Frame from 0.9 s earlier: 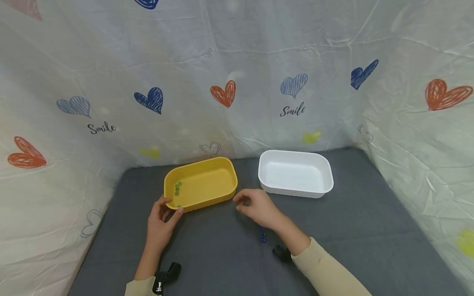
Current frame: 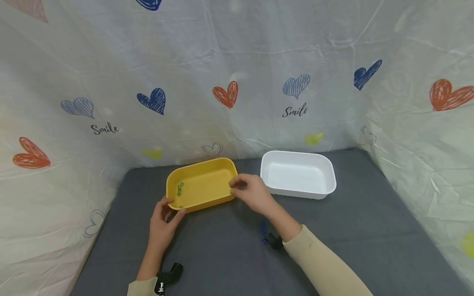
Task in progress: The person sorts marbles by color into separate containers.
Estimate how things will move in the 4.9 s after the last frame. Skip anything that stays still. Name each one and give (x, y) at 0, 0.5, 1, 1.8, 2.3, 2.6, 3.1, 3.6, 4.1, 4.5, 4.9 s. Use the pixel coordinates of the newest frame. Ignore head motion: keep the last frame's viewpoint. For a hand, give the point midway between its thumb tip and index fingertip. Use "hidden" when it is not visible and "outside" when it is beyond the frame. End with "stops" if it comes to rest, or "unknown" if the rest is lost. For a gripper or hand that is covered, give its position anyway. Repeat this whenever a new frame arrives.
right hand: (228, 188) (226, 186) (224, 186) (225, 187) (231, 184) (249, 180) (288, 178) (322, 175) (325, 178) stops

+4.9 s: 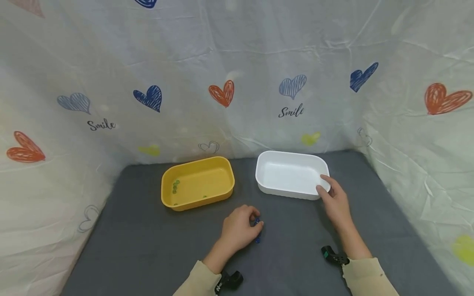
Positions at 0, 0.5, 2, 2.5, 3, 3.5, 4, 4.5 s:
blue glass marble: (257, 220) (256, 222) hidden hidden hidden (302, 173) stops
left hand: (260, 220) (259, 223) (258, 196) (265, 180) (269, 179) stops

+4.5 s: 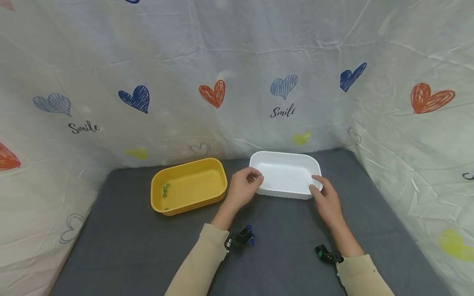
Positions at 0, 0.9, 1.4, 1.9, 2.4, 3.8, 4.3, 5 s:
left hand: (260, 177) (255, 201) (254, 215) (251, 223) (251, 225) (258, 203) (260, 183) (261, 177)

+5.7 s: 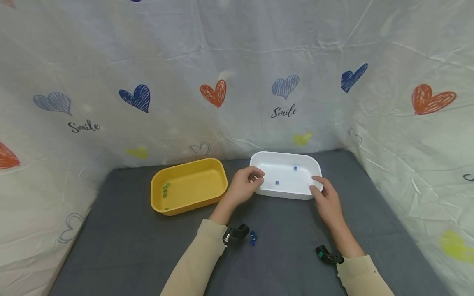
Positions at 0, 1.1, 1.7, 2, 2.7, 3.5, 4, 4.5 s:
left hand: (261, 178) (259, 178) (254, 186) (255, 198) (256, 226) stops

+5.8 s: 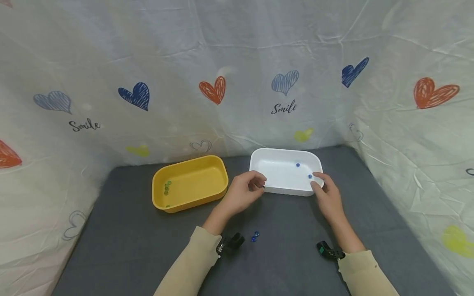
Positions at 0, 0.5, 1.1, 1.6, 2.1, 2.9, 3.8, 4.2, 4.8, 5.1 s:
left hand: (263, 186) (262, 175) (262, 176) (261, 177) (261, 178) (259, 187) (249, 222) (255, 235) stops

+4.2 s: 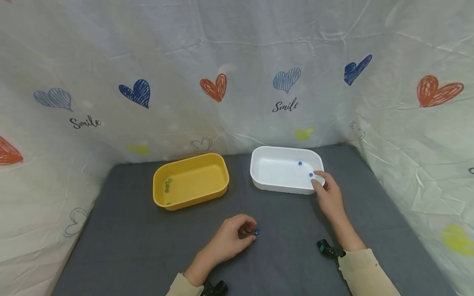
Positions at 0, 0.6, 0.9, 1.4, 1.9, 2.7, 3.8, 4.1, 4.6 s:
blue glass marble: (254, 237) (255, 236) (254, 235) (253, 233) hidden hidden (276, 168) (276, 168) hidden
left hand: (256, 233) (257, 237) (256, 236) (255, 234) (257, 220) (265, 182) (267, 174) stops

